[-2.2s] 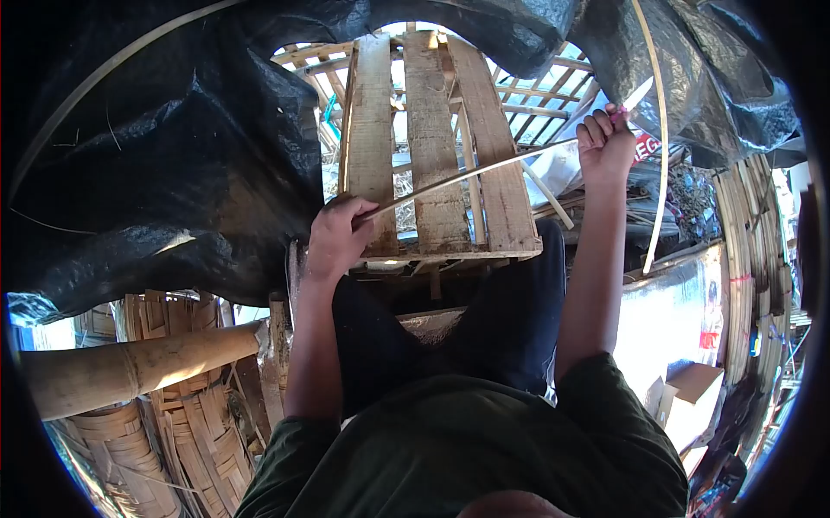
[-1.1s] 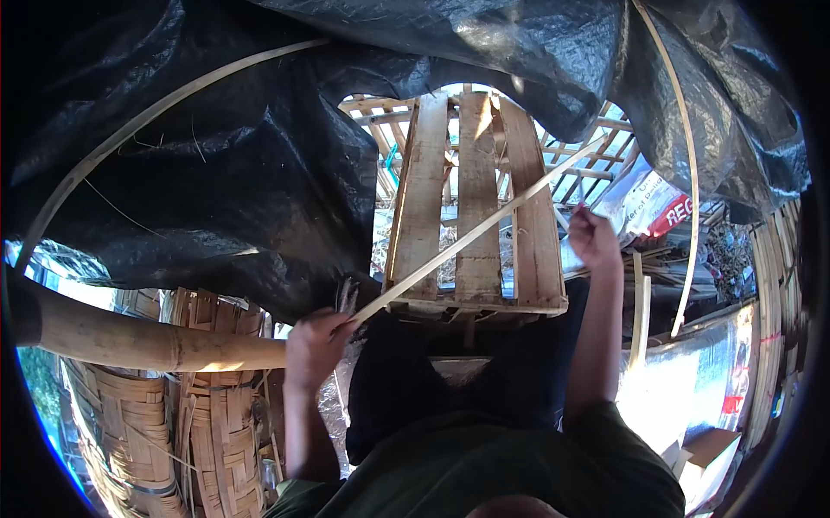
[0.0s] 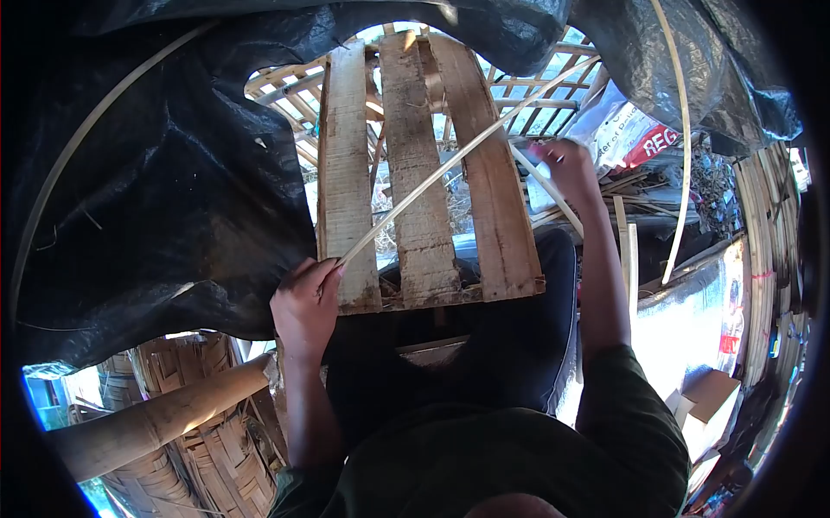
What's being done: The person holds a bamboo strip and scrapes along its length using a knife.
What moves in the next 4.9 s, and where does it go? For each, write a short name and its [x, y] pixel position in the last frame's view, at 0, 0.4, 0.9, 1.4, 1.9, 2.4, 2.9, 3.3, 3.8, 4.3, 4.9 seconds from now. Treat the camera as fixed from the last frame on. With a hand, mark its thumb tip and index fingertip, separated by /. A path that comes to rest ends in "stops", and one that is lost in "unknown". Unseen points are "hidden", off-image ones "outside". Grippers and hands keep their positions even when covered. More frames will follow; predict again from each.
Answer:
long thin bamboo strip: [447, 166] [459, 163] [467, 165] [462, 175] [436, 194] [433, 186] [440, 185] [454, 183] [462, 182] [472, 172] [467, 170]
knife with pink handle: [537, 150] [533, 183] [550, 198] [474, 83] [489, 121] [518, 135] [523, 141] [513, 147] [527, 141] [511, 142] [548, 122]
left hand: [337, 270]/[330, 263] [336, 268]/[328, 264] [355, 259]/[344, 260] [358, 256]/[344, 254] [354, 265]/[351, 260] [355, 259]/[348, 258] stops
right hand: [539, 155]/[539, 149] [552, 187]/[551, 185] [556, 211]/[550, 210] [486, 90]/[484, 97] [490, 123]/[498, 136] [516, 129]/[533, 159] [518, 136]/[532, 170] [509, 143]/[523, 174] [518, 131]/[534, 167] [518, 149]/[524, 166] [547, 128]/[537, 145]

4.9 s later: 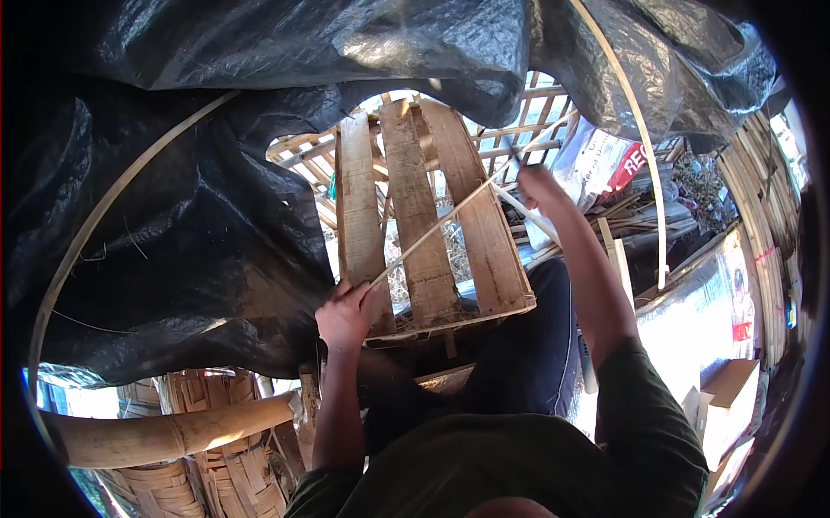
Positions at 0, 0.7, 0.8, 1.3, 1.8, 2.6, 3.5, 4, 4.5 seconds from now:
long thin bamboo strip: [454, 211] [441, 221] [439, 220] [437, 222] [437, 224] [434, 220] [424, 223] [433, 218] [448, 212]
knife with pink handle: [520, 163] [507, 177] [498, 179] [488, 190] [468, 215] [488, 195] [504, 178] [466, 204] [440, 219]
right hand: [520, 168]/[514, 184] [510, 187]/[508, 200] [512, 181]/[512, 192] [499, 182]/[507, 201] [477, 211]/[498, 220] [491, 194]/[509, 212] [496, 175]/[509, 189] [477, 211]/[488, 219] [459, 223]/[472, 230]

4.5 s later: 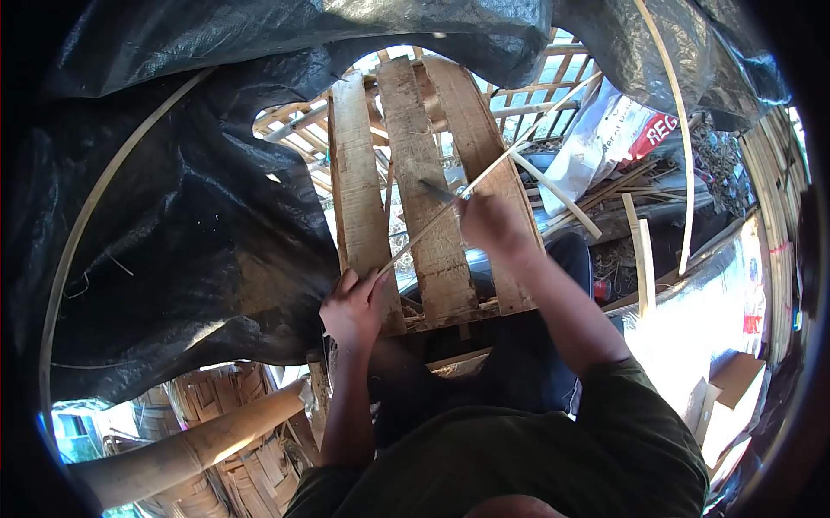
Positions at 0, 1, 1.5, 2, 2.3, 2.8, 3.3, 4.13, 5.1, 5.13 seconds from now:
long thin bamboo strip: [463, 194] [448, 214] [431, 223] [416, 233] [405, 243] [412, 245] [419, 241] [396, 260] stops
knife with pink handle: [453, 199] [529, 138] [426, 239] [420, 237] [413, 237] [412, 238] [372, 280] [440, 239] [353, 303] [345, 306]
left hand: [382, 278]/[373, 273] [379, 281]/[372, 278] [375, 284]/[369, 285] [372, 284]/[366, 285] [344, 313]/[339, 306] [345, 315]/[338, 306] [345, 315]/[335, 306] [334, 337]/[326, 328] [341, 334]/[332, 325] [340, 333]/[332, 325]
right hand: [475, 205]/[490, 211] [518, 133]/[529, 148] [443, 243]/[455, 252] [431, 251]/[449, 258] [427, 248]/[439, 258] [423, 267]/[435, 267] [392, 303]/[404, 296] [441, 266]/[456, 267] [366, 313]/[388, 316] [361, 315]/[384, 324]

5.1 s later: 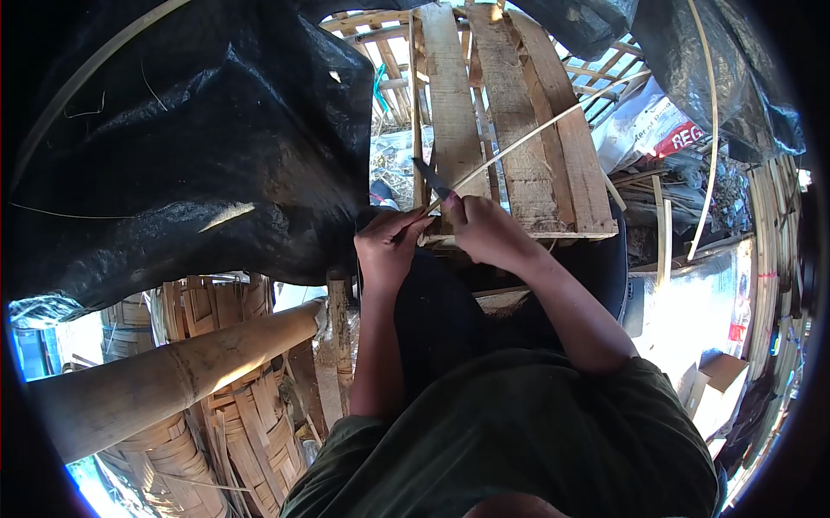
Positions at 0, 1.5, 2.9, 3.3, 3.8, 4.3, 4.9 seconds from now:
long thin bamboo strip: [515, 145] [562, 115] [554, 115] [569, 98] [543, 81] [555, 182] [549, 146]
knife with pink handle: [440, 188] [584, 138] [605, 114] [604, 123] [618, 133] [594, 141] [583, 130]
left hand: [425, 221]/[419, 208] [464, 188]/[468, 153] [480, 168]/[470, 151] [483, 135]/[480, 131] [408, 108]/[405, 104] [358, 214]/[350, 213] [535, 160]/[529, 143]
right hand: [461, 198]/[478, 215] [585, 165]/[589, 159] [589, 118]/[601, 117] [596, 131]/[602, 124] [611, 139]/[615, 137] [595, 152]/[601, 147] [579, 145]/[591, 134]

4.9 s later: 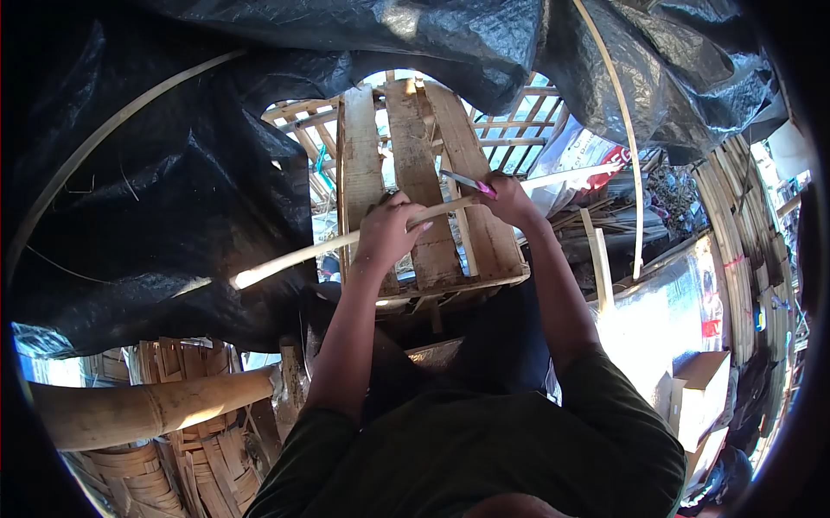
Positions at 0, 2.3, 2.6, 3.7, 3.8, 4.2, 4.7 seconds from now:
long thin bamboo strip: [444, 208] [453, 212] [448, 214] [446, 216] [446, 215] [448, 214] [464, 209]
knife with pink handle: [479, 186] [518, 194] [519, 194] [547, 184] [582, 178] [524, 190] [555, 179]
left hand: [426, 224]/[421, 211] [449, 219]/[440, 216] stops
right hand: [477, 201]/[487, 189] [530, 199]/[531, 211] [520, 207]/[515, 215] [547, 193]/[549, 203] [567, 180]/[562, 191] [534, 197]/[529, 204] [558, 185]/[553, 201]

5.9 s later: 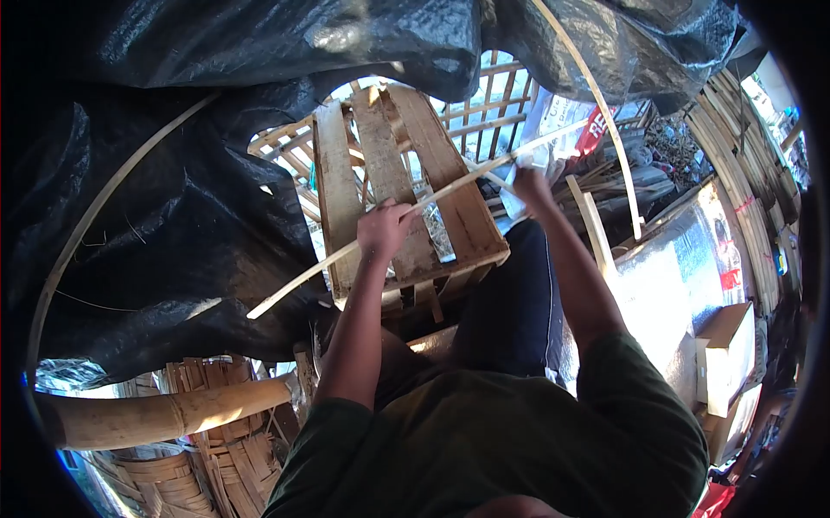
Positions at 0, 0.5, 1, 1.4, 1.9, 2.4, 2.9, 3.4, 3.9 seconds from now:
knife with pink handle: [517, 162] [558, 108] [487, 173] [524, 151] [519, 151] [508, 166] [508, 173] [519, 160] [544, 145]
right hand: [504, 175]/[513, 178] [557, 119]/[554, 133] [498, 175]/[504, 182] [515, 159]/[515, 175] [514, 160]/[516, 172] [509, 172]/[515, 173] [511, 167]/[511, 181] [514, 170]/[509, 176] [539, 149]/[529, 163]

